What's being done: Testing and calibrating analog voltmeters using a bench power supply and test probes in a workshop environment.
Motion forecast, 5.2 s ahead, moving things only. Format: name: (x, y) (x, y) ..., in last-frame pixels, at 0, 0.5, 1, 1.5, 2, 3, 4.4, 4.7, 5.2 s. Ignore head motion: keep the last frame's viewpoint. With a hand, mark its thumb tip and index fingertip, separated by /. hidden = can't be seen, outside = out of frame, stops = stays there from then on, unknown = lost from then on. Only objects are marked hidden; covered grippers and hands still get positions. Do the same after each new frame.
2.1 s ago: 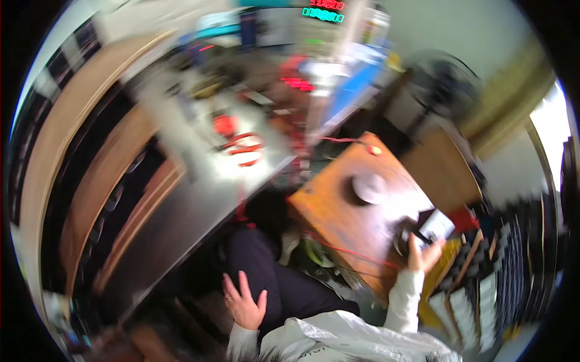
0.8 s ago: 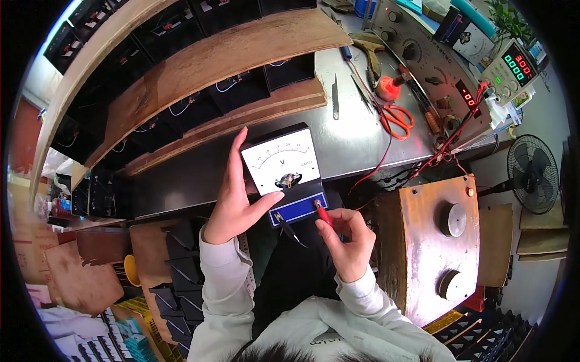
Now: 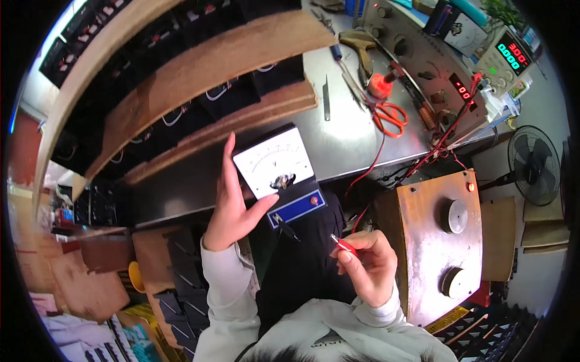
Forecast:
black analog voltmeter with white dial: (279, 174) (287, 171) (210, 242) (162, 278) (138, 298) hidden hidden hidden hidden
black analog voltmeter with white dial: hidden hidden hidden hidden (49, 61) (42, 85) (252, 180) (295, 171) (293, 169)
black analog voltmeter with white dial: hidden hidden hidden hidden (74, 25) (68, 38) outside stops
black analog voltmeter with white dial: hidden hidden hidden hidden outside (103, 8) hidden hidden hidden
red alligator clip test lead: (344, 245) (338, 261) (380, 243) (361, 230) hidden hidden (368, 246) (321, 237) (310, 235)
black alligator clip test lead: (287, 230) (323, 252) (370, 241) (351, 228) hidden hidden (355, 241) (307, 227) (296, 222)
left hand: (273, 196)/(230, 138) (282, 194)/(239, 137) (218, 264)/(173, 250) (168, 269)/(143, 265) (68, 276)/(75, 262) unknown
right hand: (333, 253)/(337, 243) (315, 257)/(325, 249) (367, 246)/(371, 238) (353, 231)/(358, 222) (407, 212)/(412, 210) (395, 219)/(399, 218) (355, 248)/(366, 241) (305, 234)/(315, 228) (296, 231)/(305, 223)

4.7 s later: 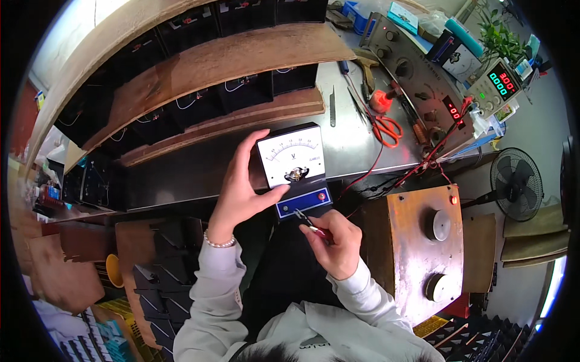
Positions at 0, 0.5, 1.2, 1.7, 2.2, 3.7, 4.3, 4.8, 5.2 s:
black analog voltmeter with white dial: (295, 169) (293, 168) (291, 167) (288, 171) (441, 275) (444, 283) (450, 276) (291, 169) (288, 166)
red alligator clip test lead: (319, 233) (308, 230) (331, 202) (331, 208) hidden hidden hidden hidden (324, 206)
black alligator clip test lead: (306, 222) (296, 217) (301, 213) stops
left hand: (286, 187)/(264, 135) (290, 187)/(261, 132) (284, 184)/(261, 125) (288, 196)/(264, 136) (340, 263)/(354, 237) (323, 278)/(336, 253) (324, 264)/(333, 240) (295, 195)/(257, 134) (289, 184)/(257, 117)
right hand: (303, 229)/(315, 223) (294, 226)/(305, 218) (326, 207)/(337, 201) (302, 216)/(339, 173) (424, 275)/(453, 286) (432, 277)/(454, 297) (432, 273)/(459, 284) (300, 208)/(343, 155) (317, 219)/(346, 185)

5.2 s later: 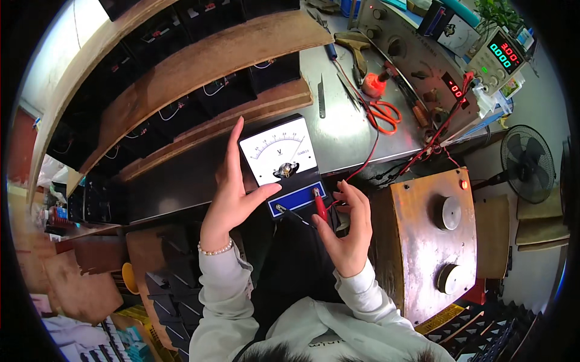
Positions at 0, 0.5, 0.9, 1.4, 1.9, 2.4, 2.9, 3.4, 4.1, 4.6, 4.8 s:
black analog voltmeter with white dial: (282, 165) (282, 163) (286, 166) (278, 164) (278, 168) (281, 166) (295, 173) (129, 268) hidden hidden hidden
red alligator clip test lead: (320, 205) (323, 202) (343, 197) (344, 191) (324, 206) (320, 211) (334, 224) (344, 234) (340, 240) (333, 249) (364, 245)
black alligator clip test lead: (292, 215) (292, 215) (292, 215) (292, 215) (292, 215) (292, 215) (322, 220) (323, 238) (329, 238) (326, 249) (359, 243)
left hand: (281, 185)/(239, 120) (280, 184)/(234, 119) (287, 187)/(247, 147) (274, 185)/(224, 125) (277, 190)/(231, 126) (276, 188)/(238, 116) (292, 195)/(245, 163) (132, 285)/(117, 263) (169, 272)/(164, 252) unknown
right hand: (315, 219)/(342, 181) (322, 215)/(332, 200) (346, 202)/(352, 200) (334, 199)/(343, 194) (318, 210)/(329, 206) (312, 216)/(326, 214) (351, 220)/(355, 212) (330, 237)/(336, 231) (327, 241)/(334, 236) (324, 253)/(332, 245) (353, 243)/(360, 239)

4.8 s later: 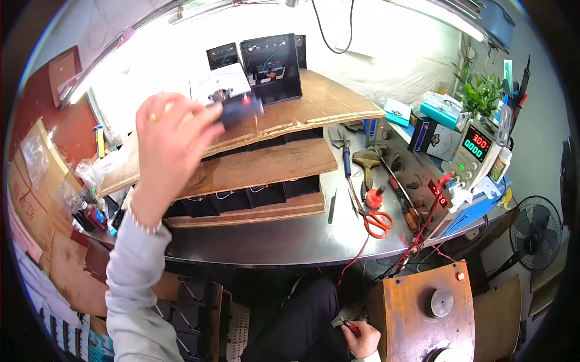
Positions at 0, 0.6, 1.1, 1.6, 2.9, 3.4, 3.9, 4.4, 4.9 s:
black analog voltmeter with white dial: (225, 95) (253, 248) (301, 252) (295, 257) (291, 251) (321, 282) (453, 357) (456, 356) (370, 298)
red alligator clip test lead: (353, 329) (332, 327) (298, 294) (324, 289) (315, 278) hidden hidden hidden hidden
black alligator clip test lead: (347, 325) (327, 322) (293, 286) (285, 288) stops
left hand: (212, 125)/(211, 99) (237, 260)/(203, 199) (288, 265)/(274, 221) (287, 270)/(272, 225) (284, 265)/(268, 216) (313, 308)/(308, 265) (327, 331)/(342, 313) (323, 338)/(339, 322) (309, 311)/(299, 277)
right hand: (343, 326)/(350, 323) (322, 326)/(332, 322) (297, 296)/(302, 290) (318, 294)/(329, 292) (310, 287)/(325, 273) (308, 310)/(360, 277) (437, 356)/outside (438, 356)/outside (347, 317)/(397, 292)

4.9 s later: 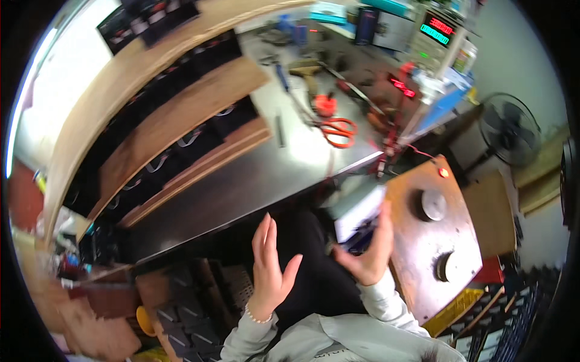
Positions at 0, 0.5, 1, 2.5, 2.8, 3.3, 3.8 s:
black analog voltmeter with white dial: (356, 215) (246, 200) (245, 199) (247, 189) stops
red alligator clip test lead: hidden (283, 223) (280, 227) (284, 210) stops
orange bottle cap with applicator: (323, 96) (323, 96) (323, 96) (328, 92) (334, 87) (335, 93) (343, 85)
left hand: (298, 254)/(271, 222) (249, 221)/(200, 175) (246, 219)/(202, 172) (251, 209)/(235, 173) (250, 206)/(231, 169) (250, 207)/(233, 174) (249, 209)/(231, 175)
right hand: (341, 245)/(386, 204) (288, 232)/(300, 201) (286, 236)/(293, 223) (321, 95)/(335, 96) (325, 89)/(339, 95) (330, 93)/(338, 81) (341, 87)/(351, 79)

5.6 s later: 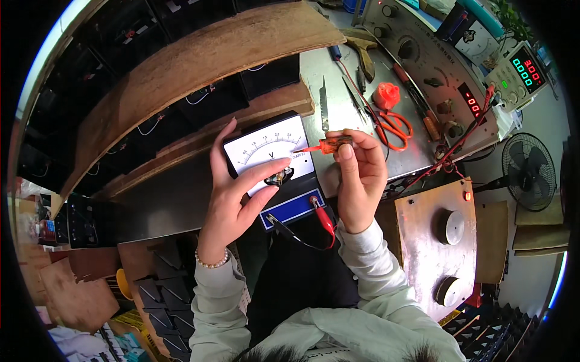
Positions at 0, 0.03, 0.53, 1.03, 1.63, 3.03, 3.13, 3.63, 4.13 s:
black analog voltmeter with white dial: (274, 169) (274, 170) (275, 169) (274, 168) (284, 163) hidden hidden hidden hidden
red alligator clip test lead: (324, 218) (324, 218) (324, 218) (324, 218) (329, 214) (333, 278) (332, 278) (326, 294) (352, 270)
black alligator clip test lead: (283, 229) (283, 229) (283, 229) (283, 229) (283, 229) (322, 278) (321, 277) (317, 293) (346, 267)
orange bottle cap with applicator: (330, 145) (330, 145) (335, 145) (424, 85) (407, 89) stops
left hand: (272, 185)/(284, 164) (272, 186)/(284, 164) (273, 186)/(285, 164) (271, 193)/(210, 121) (278, 190)/(239, 122) (161, 272)/(146, 254) (163, 291)/(159, 265) unknown
right hand: (342, 149)/(346, 132) (342, 150)/(345, 132) (349, 148)/(352, 132) (422, 85)/(433, 77) (332, 210)/(339, 203) (317, 272)/(327, 266) (315, 273)/(324, 267) (310, 288)/(318, 281) (334, 266)/(344, 261)

